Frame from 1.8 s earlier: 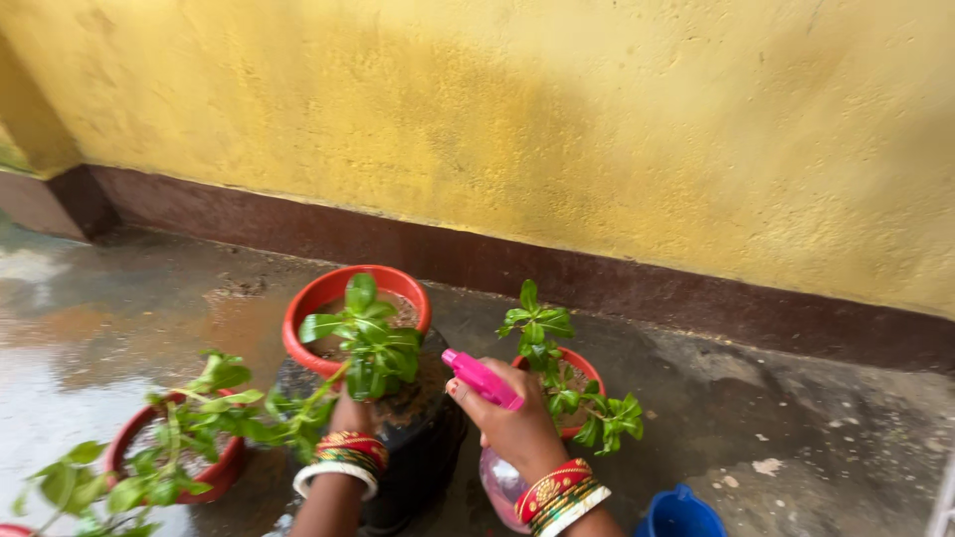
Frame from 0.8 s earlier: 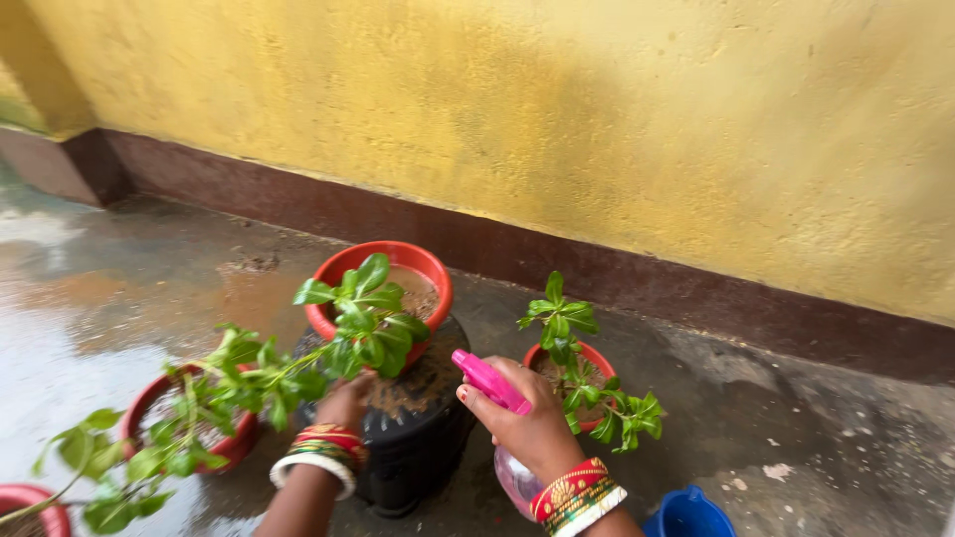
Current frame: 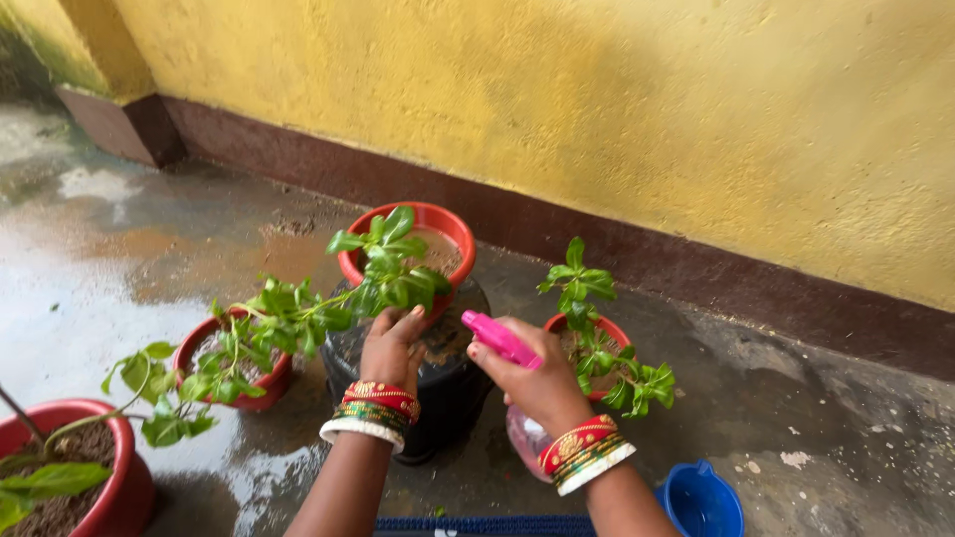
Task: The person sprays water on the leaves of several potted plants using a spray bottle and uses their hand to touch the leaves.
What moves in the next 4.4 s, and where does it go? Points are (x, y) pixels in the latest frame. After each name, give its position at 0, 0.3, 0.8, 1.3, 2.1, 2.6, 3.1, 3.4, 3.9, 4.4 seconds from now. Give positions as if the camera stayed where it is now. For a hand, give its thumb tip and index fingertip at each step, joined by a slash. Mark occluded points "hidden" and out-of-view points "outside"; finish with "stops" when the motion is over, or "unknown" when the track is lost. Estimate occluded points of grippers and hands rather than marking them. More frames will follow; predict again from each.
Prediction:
pink spray bottle: (522, 388) (514, 388) (509, 394) (506, 389) (504, 392) (509, 384) (507, 385) (487, 391) (478, 395) (477, 396)
left hand: (414, 313)/(405, 303) (405, 313)/(407, 305) (413, 322)/(411, 313) (413, 321)/(416, 311) (407, 315)/(411, 312) (403, 332)/(396, 315) (363, 313)/(353, 314) (371, 315)/(371, 311) (368, 312)/(372, 313) (379, 315)/(378, 318)
right hand: (470, 350)/(478, 338) (465, 347)/(472, 339) (455, 354)/(466, 355) (457, 347)/(463, 343) (450, 352)/(462, 354) (456, 345)/(463, 340) (459, 343)/(465, 334) (435, 350)/(444, 350) (425, 356)/(434, 349) (425, 357)/(435, 355)

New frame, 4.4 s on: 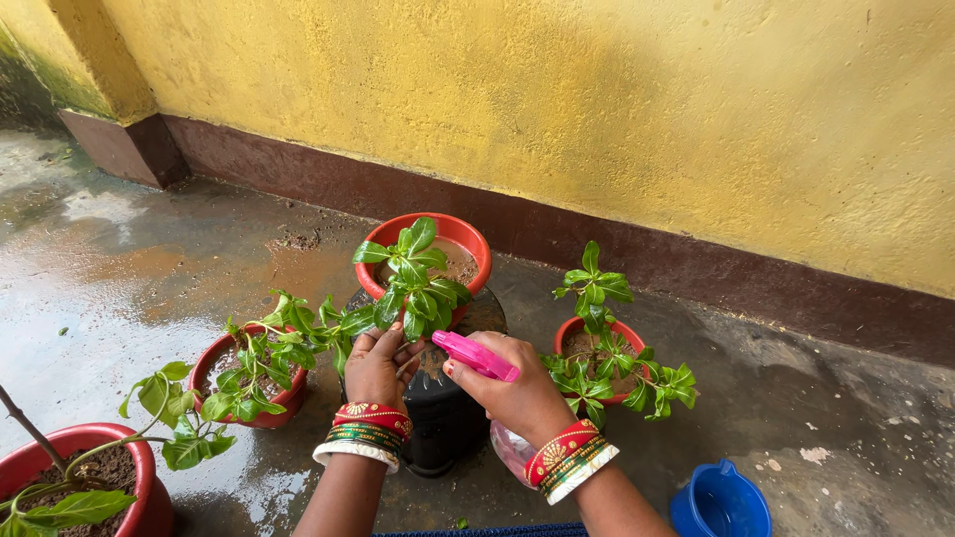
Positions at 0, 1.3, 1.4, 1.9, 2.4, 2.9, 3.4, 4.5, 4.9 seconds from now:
pink spray bottle: (501, 403) (522, 394) (525, 394) (528, 396) (529, 391) (525, 395) (528, 394) stops
left hand: (394, 325)/(393, 328) (409, 343)/(396, 333) (410, 342)/(397, 331) (429, 329)/(422, 323) (410, 322)/(373, 315) (444, 306)/(386, 258) (445, 313)/(401, 282) (450, 327)/(427, 291) (449, 322)/(437, 310)
right hand: (448, 366)/(456, 363) (472, 353)/(483, 344) (474, 357)/(483, 348) (478, 359)/(489, 349) (481, 353)/(490, 340) (476, 353)/(488, 336) (475, 356)/(485, 344) (480, 352)/(492, 338) (481, 352)/(493, 342)

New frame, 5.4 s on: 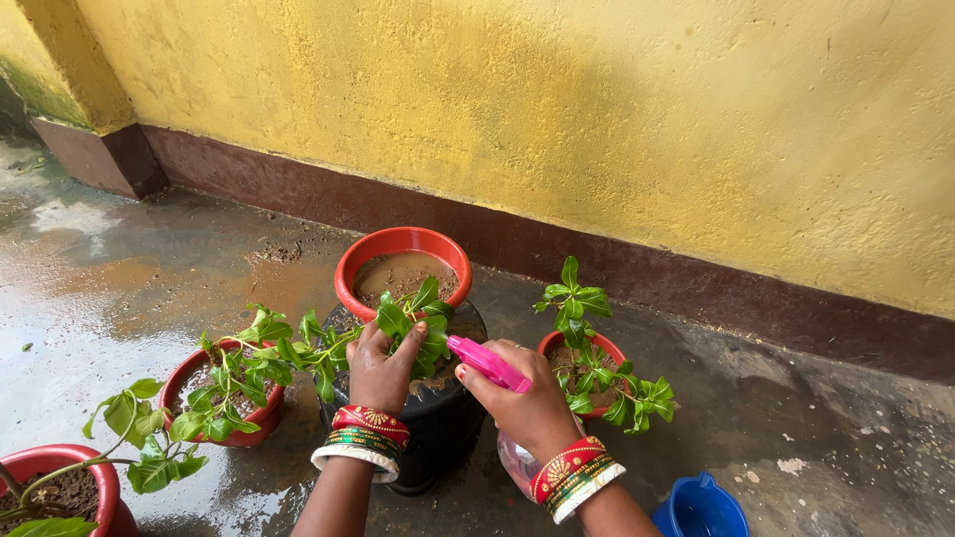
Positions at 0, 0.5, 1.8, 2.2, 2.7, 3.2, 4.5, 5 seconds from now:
pink spray bottle: (513, 413) (505, 414) (504, 417) (504, 415) (502, 416) (502, 417) (493, 416) (464, 431)
left hand: (423, 333)/(417, 325) (404, 326)/(418, 305) (398, 327)/(379, 327) (398, 326)/(390, 331) (416, 341)/(385, 313) (406, 334)/(402, 329) (409, 347)/(400, 306) (327, 356)/(291, 324)
right hand: (459, 372)/(470, 363) (450, 372)/(457, 359) (451, 379)/(465, 375) (451, 373)/(460, 360) (449, 376)/(458, 368) (449, 378)/(460, 369) (441, 375)/(450, 365) (409, 391)/(417, 381)

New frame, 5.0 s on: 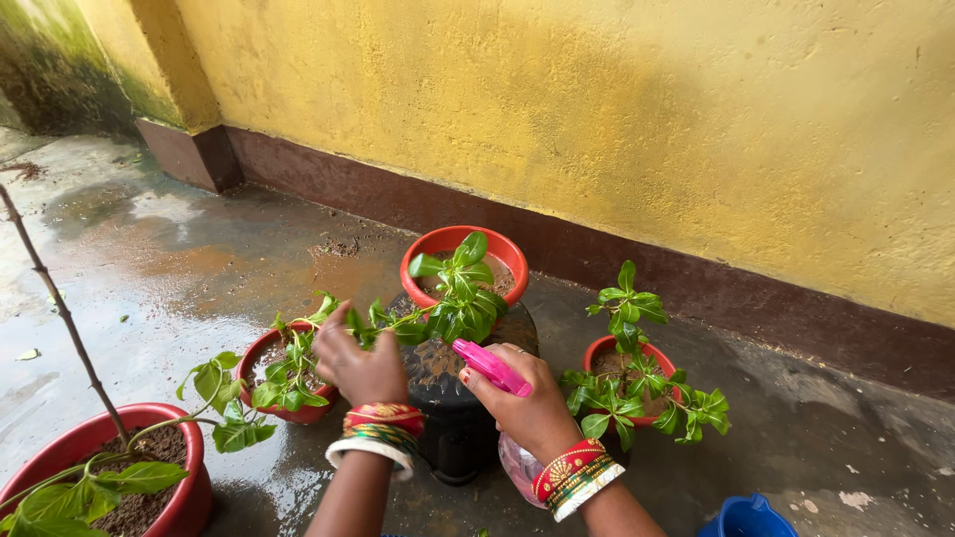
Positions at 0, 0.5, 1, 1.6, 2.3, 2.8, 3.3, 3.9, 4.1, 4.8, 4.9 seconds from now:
pink spray bottle: (515, 416) (501, 443) (507, 457) (540, 444) (541, 420) (539, 417) (531, 416) (527, 416) stops
left hand: (387, 340)/(357, 308) (371, 323)/(391, 321) (406, 321)/(429, 319) (439, 322)/(463, 325) (461, 331)/(451, 306) (468, 330)/(467, 326) (459, 327)/(459, 313) (456, 335)/(406, 289) (460, 338)/(430, 292) (422, 320)/(430, 317) (414, 319)/(425, 317)
right hand: (465, 375)/(472, 366) (445, 398)/(453, 383) (453, 405)/(462, 388) (493, 390)/(495, 384) (493, 371)/(497, 365) (489, 365)/(491, 359) (482, 365)/(486, 359) (478, 367)/(484, 360) (473, 371)/(482, 359) (470, 379)/(478, 368) (475, 380)/(482, 373)

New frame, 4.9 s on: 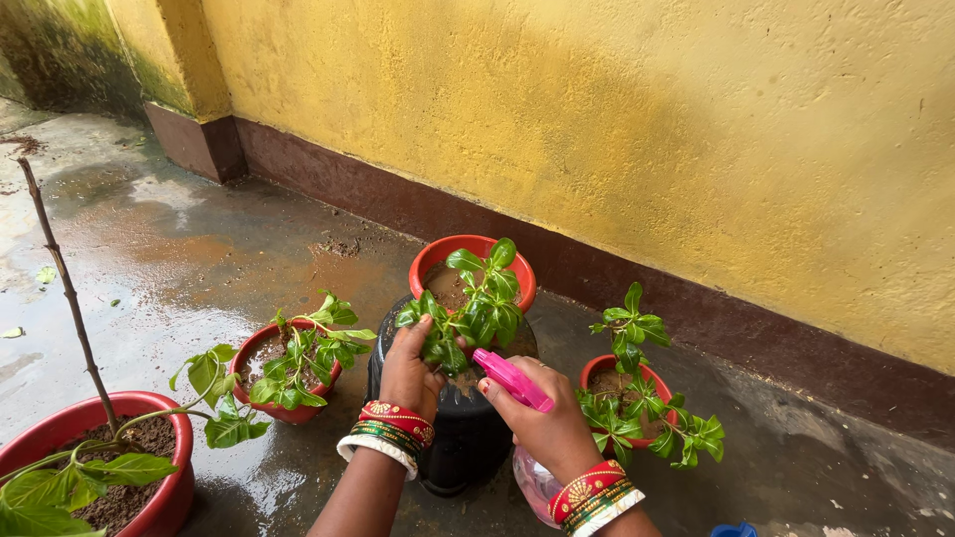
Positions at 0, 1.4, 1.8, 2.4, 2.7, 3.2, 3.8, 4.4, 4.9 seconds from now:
left hand: (425, 322)/(436, 321) (415, 321)/(437, 316) (437, 336)/(431, 315) (442, 346)/(436, 328) (440, 341)/(436, 335) (450, 332)/(449, 324) (439, 339)/(442, 331) (453, 344)/(449, 315) (454, 331)/(461, 326)

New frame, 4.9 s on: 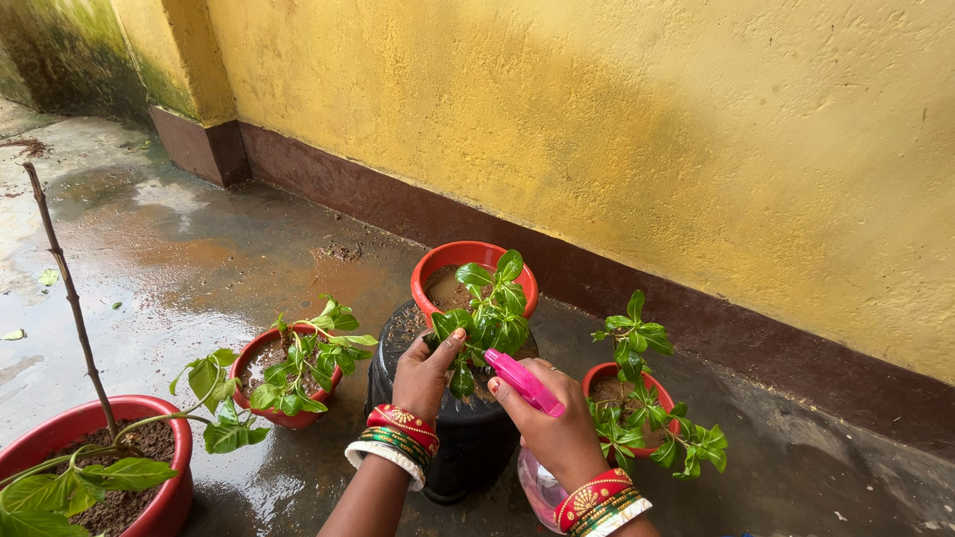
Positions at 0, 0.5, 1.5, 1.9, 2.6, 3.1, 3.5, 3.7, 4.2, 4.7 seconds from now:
pink spray bottle: (539, 434) (552, 426) (561, 430) (554, 430) (531, 422) (497, 459) (476, 488) (472, 463) (459, 426) (452, 436)
left hand: (456, 335)/(463, 330) (368, 325)/(384, 313) (460, 342)/(467, 342) (463, 352)/(469, 343) (510, 424)/(485, 352) (511, 437)/(473, 380) (511, 451)/(472, 386) (509, 426)/(474, 380) (492, 383)/(457, 353) (484, 387)/(454, 369)
right hand: (493, 379)/(498, 376) (511, 369)/(513, 371) (518, 375)/(520, 373) (513, 374)/(517, 367) (499, 371)/(504, 358) (441, 472)/(481, 378) (518, 389)/(496, 366) (495, 367)/(479, 347) (514, 331)/(508, 318) (524, 323)/(506, 316)

